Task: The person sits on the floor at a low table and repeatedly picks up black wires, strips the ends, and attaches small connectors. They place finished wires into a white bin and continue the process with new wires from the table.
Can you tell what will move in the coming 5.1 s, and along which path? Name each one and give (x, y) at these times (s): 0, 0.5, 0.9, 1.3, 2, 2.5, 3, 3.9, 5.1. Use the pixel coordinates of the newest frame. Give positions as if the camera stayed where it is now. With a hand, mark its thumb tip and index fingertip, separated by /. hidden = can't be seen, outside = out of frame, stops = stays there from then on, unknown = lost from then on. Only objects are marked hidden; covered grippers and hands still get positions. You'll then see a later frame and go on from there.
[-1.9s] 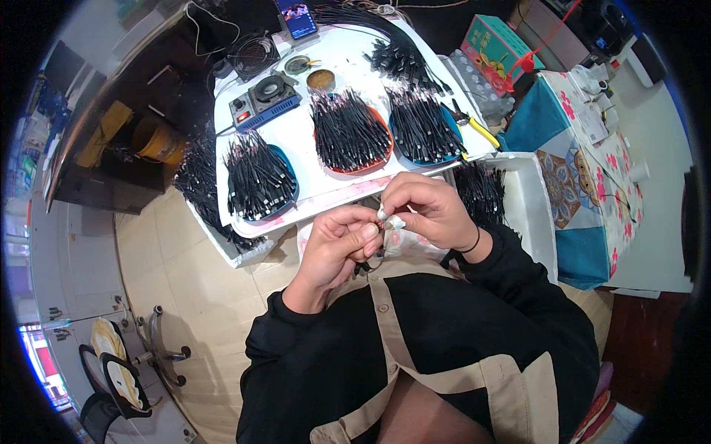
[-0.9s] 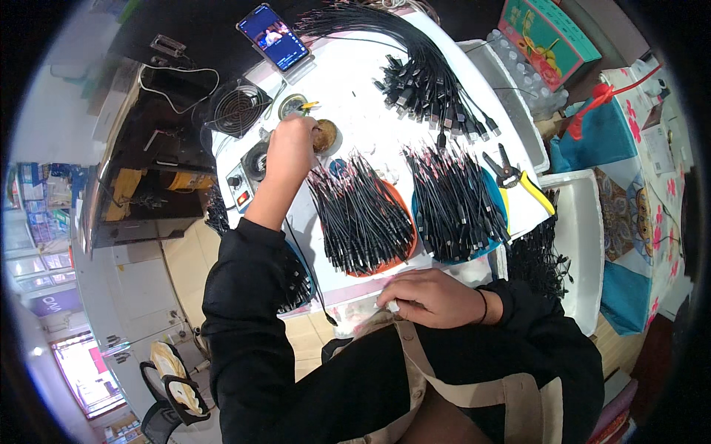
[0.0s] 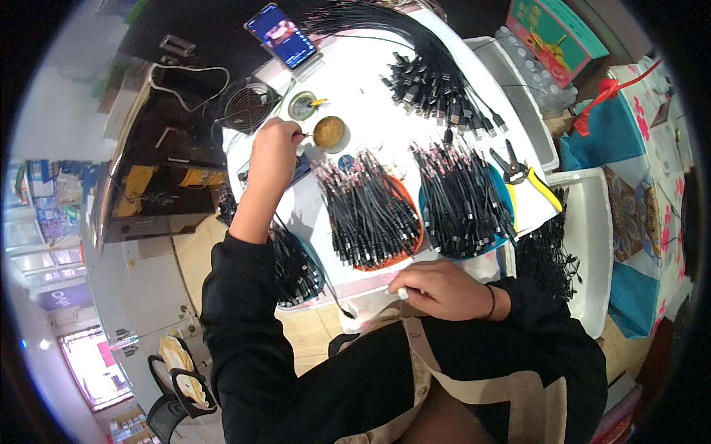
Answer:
black multi-head cable assembly: (278, 220) (258, 164) (268, 162) (269, 161) (407, 328) (588, 315) (560, 260) hidden hidden
left hand: (299, 137)/(297, 134) (257, 166)/(254, 161) (262, 160)/(261, 158) (261, 160)/(260, 157) (408, 361)/(412, 337) (379, 296)/(382, 279) (359, 299)/(363, 293) (378, 295)/(381, 289) (282, 228)/(284, 228)
right hand: (407, 294)/(394, 288) (401, 314)/(392, 309) (402, 310)/(394, 304) (404, 311)/(396, 306) (396, 363)/(385, 320) (612, 296)/(602, 292) (535, 256)/(546, 251) (567, 208)/(570, 202) (386, 194)/(399, 191)

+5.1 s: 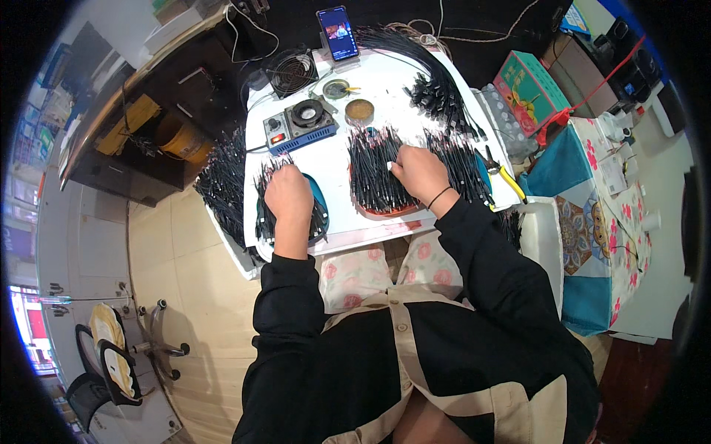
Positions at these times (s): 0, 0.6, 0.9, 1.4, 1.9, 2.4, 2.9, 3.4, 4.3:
short black connector wire: hidden hidden (397, 152) (326, 176) (313, 174) (374, 201) (427, 214) (432, 214) (440, 222)
short black wire with silver plug: hidden hidden hidden hidden (293, 185) (343, 233) (388, 259) (382, 263) (383, 287)
left hand: (293, 178)/(293, 181) (294, 178)/(291, 180) (281, 183)/(277, 188) (289, 183)/(289, 190) (269, 198)/(270, 202) (339, 249)/(331, 242) (389, 247)/(395, 243) (384, 243)/(394, 236) (385, 259)/(398, 264)
right hand: (394, 165)/(404, 166) (394, 163)/(403, 165) (402, 156)/(408, 154) (312, 176)/(308, 182) (296, 167)/(288, 169) (349, 203)/(343, 199) (402, 224)/(393, 218) (403, 226)/(396, 217) (403, 248)/(396, 227)

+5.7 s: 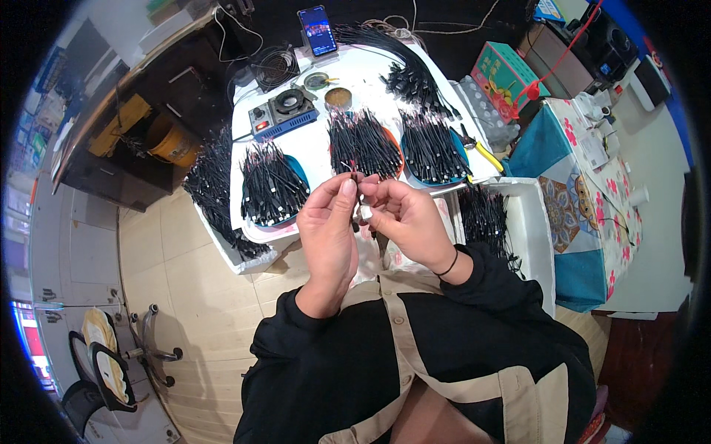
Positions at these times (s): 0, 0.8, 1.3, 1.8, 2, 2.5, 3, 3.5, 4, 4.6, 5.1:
short black connector wire: (357, 200) (378, 206) (392, 203) (387, 192) (383, 184) (397, 160) (388, 201) (403, 259) (388, 293) (383, 251) (380, 244)
short black wire with silver plug: (353, 198) (377, 205) (392, 203) (386, 192) (382, 184) (396, 160) (387, 201) (402, 259) (387, 293) (382, 251) (378, 244)
short black connector wire: hidden hidden hidden (441, 153) (449, 135) (402, 161) (391, 201) (405, 260) (390, 293) (385, 252) (382, 244)
left hand: (347, 185)/(356, 175) (369, 188)/(382, 184) (387, 205)/(389, 197) (385, 182)/(393, 179) (381, 172)/(389, 168) (394, 141)/(397, 127) (385, 193)/(392, 189) (398, 230)/(409, 232) (385, 273)/(397, 274) (386, 243)/(394, 238) (378, 231)/(384, 223)
right hand: (366, 212)/(363, 200) (388, 179)/(383, 170) (402, 190)/(392, 188) (443, 148)/(449, 153) (451, 130)/(454, 126) (411, 162)/(412, 152) (410, 186)/(405, 173) (422, 224)/(414, 214) (407, 266)/(399, 254) (394, 228)/(388, 221) (398, 221)/(392, 215)

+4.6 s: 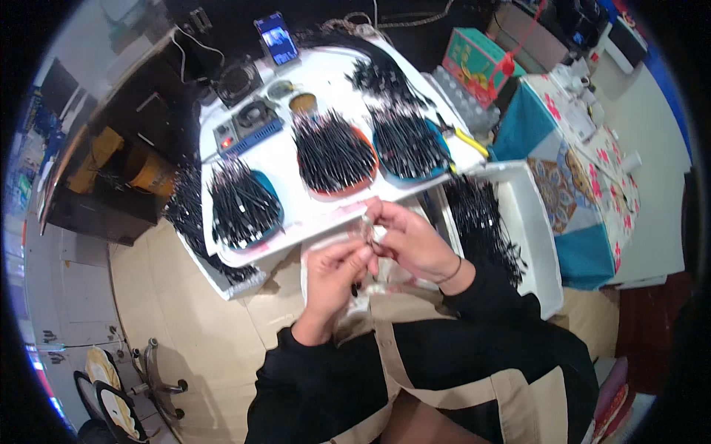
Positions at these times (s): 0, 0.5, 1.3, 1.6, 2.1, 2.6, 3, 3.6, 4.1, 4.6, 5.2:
short black connector wire: (364, 261) (360, 253) (370, 275) (374, 272) (372, 257) (349, 225) (342, 226) (301, 159) (374, 269) (364, 218) (400, 242)
short black wire with silver plug: (363, 261) (358, 253) (369, 275) (373, 272) (371, 257) (348, 225) (340, 226) (300, 159) (370, 269) (363, 218) (399, 242)
short black connector wire: (367, 261) (362, 253) (371, 275) (376, 271) (373, 257) (351, 225) (346, 226) (302, 159) (377, 269) (366, 217) (402, 242)
long black USB cable: hidden hidden hidden hidden hidden (412, 83) (417, 68) (356, 233) (372, 223) (388, 297) (400, 246)
left hand: (366, 251)/(375, 245) (356, 239)/(362, 230) (365, 257)/(369, 253) (375, 259)/(385, 252) (377, 245)/(388, 245) (348, 210)/(357, 213) (337, 203)/(349, 202) (277, 126)/(296, 122) (361, 239)/(378, 250) (358, 215)/(368, 211) (397, 235)/(393, 226)
right hand: (374, 234)/(365, 226) (377, 225)/(369, 220) (384, 239)/(367, 237) (382, 242)/(371, 238) (380, 228)/(365, 222) (404, 70)/(410, 71) (404, 48)/(409, 48) (393, 268)/(394, 259) (381, 193)/(363, 181) (390, 215)/(390, 201) (414, 235)/(432, 224)

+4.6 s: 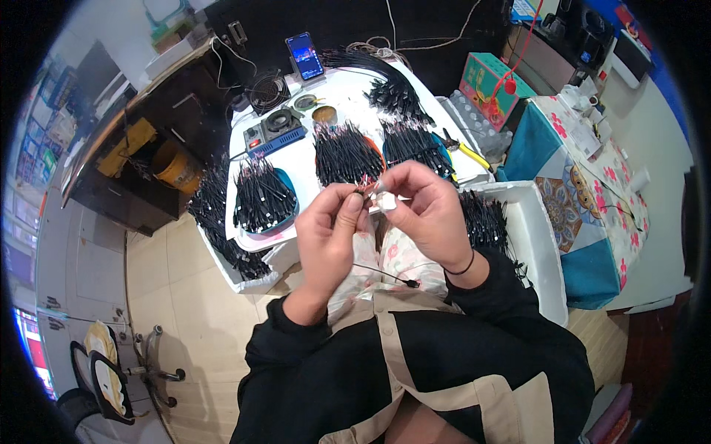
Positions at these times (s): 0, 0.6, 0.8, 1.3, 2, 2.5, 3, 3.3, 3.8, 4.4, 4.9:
short black connector wire: (362, 200) (385, 212) (384, 247) (367, 243) (373, 235) (367, 230) (370, 248) (374, 255) (372, 252) (366, 240) (366, 247)
short black wire with silver plug: (361, 200) (384, 212) (383, 247) (366, 243) (371, 235) (366, 230) (369, 248) (373, 255) (371, 252) (365, 240) (365, 247)
short black connector wire: (363, 200) (387, 212) (385, 247) (368, 243) (374, 235) (368, 230) (371, 248) (375, 255) (373, 252) (367, 240) (367, 248)
long black USB cable: (378, 271) (385, 215) (383, 247) (367, 241) (373, 235) (367, 232) (370, 246) (375, 248) (374, 245) (367, 238) (369, 239)
left hand: (357, 196)/(366, 196) (383, 207)/(381, 199) (381, 235)/(393, 237) (362, 224)/(374, 229) (371, 232)/(376, 228) (364, 230)/(372, 223) (365, 234)/(376, 232) (374, 240)/(385, 241) (372, 233)/(385, 232) (370, 233)/(380, 234) (368, 232)/(379, 236)
right hand: (383, 197)/(383, 186) (395, 205)/(411, 198) (404, 234)/(406, 222) (387, 222)/(380, 212) (385, 223)/(387, 215) (387, 227)/(392, 215) (391, 220)/(377, 217) (388, 224)/(376, 215) (385, 219)/(375, 212) (375, 224)/(366, 192) (377, 226)/(365, 203)

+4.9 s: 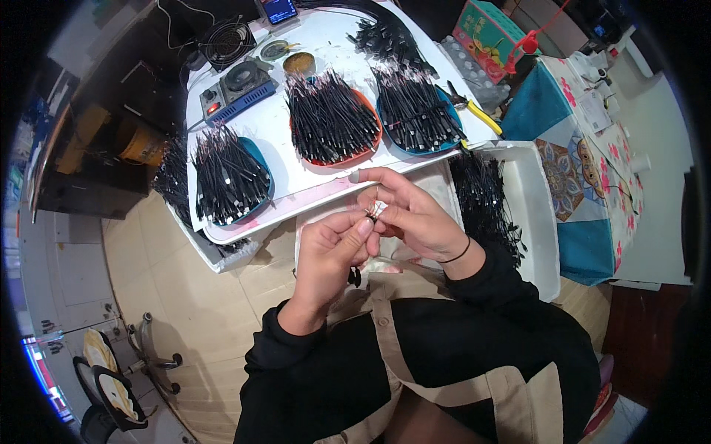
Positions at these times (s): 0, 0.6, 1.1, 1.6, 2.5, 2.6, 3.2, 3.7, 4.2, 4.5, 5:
short black connector wire: (364, 242) (373, 244) (363, 288) (371, 289) (372, 262) (371, 259) (370, 275) (363, 279) (364, 301) (372, 297) (371, 284)
short black wire with silver plug: (363, 242) (372, 244) (361, 288) (370, 289) (371, 262) (369, 259) (368, 275) (362, 279) (362, 301) (371, 297) (370, 284)
short black connector wire: (366, 242) (374, 244) (364, 288) (372, 289) (373, 262) (372, 259) (371, 275) (364, 279) (365, 301) (373, 297) (372, 284)
long black USB cable: (368, 231) (373, 244) (368, 282) (376, 282) (372, 262) (371, 259) (370, 275) (365, 275) (364, 298) (372, 297) (371, 284)
left hand: (367, 223)/(380, 226) (375, 245)/(386, 249) (378, 267)/(385, 274) (386, 271)/(393, 278) (370, 269)/(369, 256) (368, 266)/(368, 258) (362, 280)/(370, 270) (361, 276)/(369, 269) (347, 291)/(361, 286) (362, 295)/(373, 287) (368, 281)/(372, 276)
right hand: (378, 215)/(359, 181) (386, 226)/(394, 229) (412, 254)/(397, 238) (407, 265)/(407, 255) (413, 241)/(405, 229) (408, 250)/(402, 237) (400, 273)/(388, 258) (396, 266)/(388, 262) (389, 287)/(384, 281) (397, 290)/(392, 285) (403, 281)/(399, 270)

